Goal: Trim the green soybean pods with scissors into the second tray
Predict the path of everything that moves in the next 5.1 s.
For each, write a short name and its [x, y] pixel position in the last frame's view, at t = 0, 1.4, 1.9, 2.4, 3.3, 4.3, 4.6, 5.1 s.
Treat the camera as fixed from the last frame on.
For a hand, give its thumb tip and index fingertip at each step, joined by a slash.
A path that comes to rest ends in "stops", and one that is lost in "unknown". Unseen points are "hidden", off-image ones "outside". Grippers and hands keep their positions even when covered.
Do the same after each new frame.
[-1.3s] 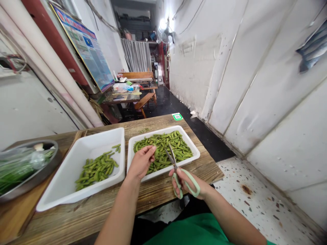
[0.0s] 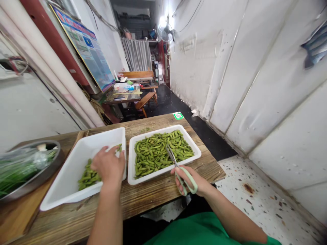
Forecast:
green soybean pod: hidden hidden hidden hidden hidden hidden [146, 151] [166, 158]
left hand: [124, 150]/[121, 147] [167, 155]/[167, 153] [167, 156]/[168, 152] [165, 154]/[163, 153] [167, 155]/[162, 159] [143, 151]/[146, 151] [148, 150]/[148, 149] [167, 157]/[168, 158]

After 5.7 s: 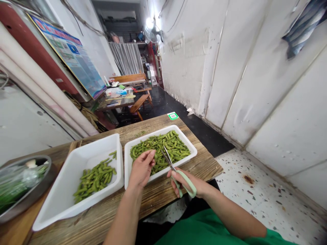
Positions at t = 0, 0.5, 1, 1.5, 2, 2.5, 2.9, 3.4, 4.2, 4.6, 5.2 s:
green soybean pod: [153, 154] [161, 160] hidden hidden hidden hidden hidden hidden hidden hidden hidden
left hand: [156, 153]/[156, 152] [162, 157]/[161, 158] [135, 157]/[134, 155] [145, 157]/[144, 154] [159, 158]/[160, 156] [161, 158]/[161, 157] [158, 155]/[155, 157] [161, 156]/[157, 159] [134, 156]/[129, 157] [151, 158]/[149, 160] [158, 158]/[160, 158]
right hand: [171, 172]/[169, 178] [170, 171]/[170, 178] [171, 169]/[171, 175] [172, 171]/[171, 177] [169, 173]/[170, 179] [169, 175]/[173, 179] [170, 174]/[168, 180] [169, 175]/[174, 181] [168, 175]/[172, 180] [166, 177]/[171, 182] [170, 175]/[170, 180]

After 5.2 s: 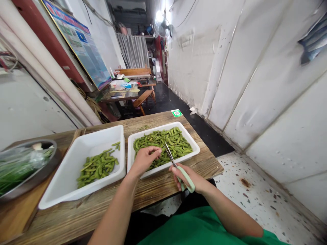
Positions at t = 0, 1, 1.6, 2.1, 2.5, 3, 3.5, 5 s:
green soybean pod: hidden hidden hidden hidden [151, 148] [159, 154] [154, 148] [123, 149]
left hand: [161, 151]/[162, 152] [159, 146]/[155, 148] [165, 152]/[159, 157] [141, 147]/[142, 142] [155, 148]/[157, 148] [161, 153]/[162, 155] [157, 146]/[154, 148] [129, 150]/[124, 146]

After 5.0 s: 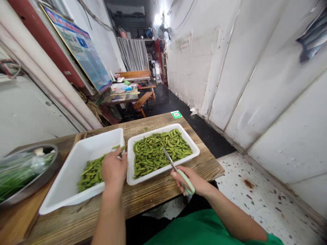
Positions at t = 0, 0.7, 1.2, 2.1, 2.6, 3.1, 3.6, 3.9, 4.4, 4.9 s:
green soybean pod: hidden hidden hidden hidden hidden hidden [154, 151] [164, 156] [160, 154] [165, 157]
left hand: [128, 153]/[124, 149] [146, 148]/[146, 148] [163, 155]/[164, 153] [162, 152]/[158, 152] [161, 153]/[158, 155] [144, 150]/[145, 149] [156, 151]/[157, 151] [165, 156]/[167, 160] [163, 154]/[163, 153] [165, 157]/[165, 154]

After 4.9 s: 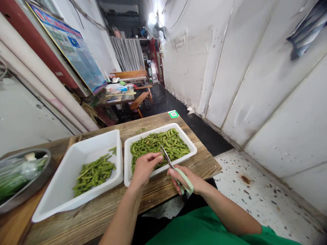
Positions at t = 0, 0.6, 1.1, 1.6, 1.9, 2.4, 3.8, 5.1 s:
scissors with pale green handles: [173, 167] [172, 168] [172, 168] [171, 167] [171, 167] [172, 169] [171, 141] [160, 134]
left hand: [163, 157]/[162, 154] [120, 155]/[115, 149] [147, 151]/[148, 152] [154, 151]/[150, 151] [158, 154]/[155, 153] [156, 153]/[154, 154] [163, 165]/[160, 161] [138, 144]/[137, 145]
right hand: [169, 171]/[170, 177] [171, 170]/[169, 176] [170, 170]/[168, 176] [168, 169]/[167, 175] [167, 169]/[166, 176] [168, 173]/[169, 176] [170, 147]/[169, 147] [158, 139]/[160, 131]

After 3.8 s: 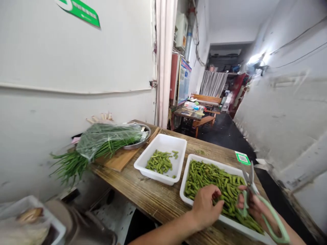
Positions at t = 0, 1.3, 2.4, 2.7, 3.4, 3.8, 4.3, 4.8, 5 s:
scissors with pale green handles: [251, 191] [229, 168] [221, 180] [222, 184] [228, 179] [225, 184] [226, 181] [227, 181] [227, 176]
left hand: [224, 206]/[223, 199] [203, 161]/[201, 161] [214, 172]/[212, 170] [213, 177]/[210, 178] [206, 166]/[205, 164] [210, 171]/[206, 169] [185, 153]/[183, 147] [203, 166]/[203, 166] [214, 169]/[210, 167]
right hand: [251, 198]/[242, 194] [225, 172]/[229, 164] [219, 188]/[220, 177] [219, 192]/[223, 190] [223, 187]/[224, 180] [222, 189]/[224, 188] [224, 186]/[226, 187] [223, 186]/[226, 185] [224, 184]/[225, 179]

